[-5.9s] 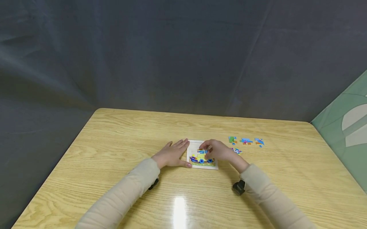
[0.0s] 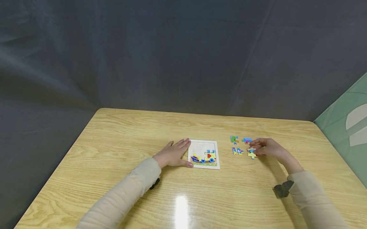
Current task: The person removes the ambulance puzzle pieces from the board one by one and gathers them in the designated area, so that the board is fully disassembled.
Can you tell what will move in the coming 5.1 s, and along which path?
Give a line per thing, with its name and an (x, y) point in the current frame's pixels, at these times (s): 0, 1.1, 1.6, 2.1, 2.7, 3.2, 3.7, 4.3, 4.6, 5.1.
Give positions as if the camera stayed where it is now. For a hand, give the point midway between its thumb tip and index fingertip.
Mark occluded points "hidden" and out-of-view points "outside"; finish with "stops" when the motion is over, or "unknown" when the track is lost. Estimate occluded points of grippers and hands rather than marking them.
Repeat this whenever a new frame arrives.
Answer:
puzzle piece with red cross and windows: (210, 154) (210, 154) (210, 154) (210, 154) (210, 154) (210, 154) (210, 153) (210, 153) (215, 149) (237, 141)
right hand: (256, 148) (253, 144) (231, 146) (218, 154) (215, 155) (214, 155) (215, 155) (217, 150) (223, 147) (244, 139)

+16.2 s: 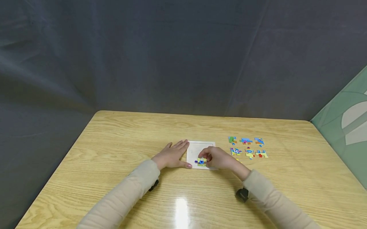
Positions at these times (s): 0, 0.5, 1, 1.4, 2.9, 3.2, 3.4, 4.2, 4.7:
edge puzzle piece with wheel and blue tab: (201, 162) (201, 161) (201, 162) (201, 162) (242, 160) (247, 162) (250, 164) stops
right hand: (207, 162) (207, 162) (206, 162) (207, 161) (248, 157) (254, 159) (257, 161) (260, 163) unknown

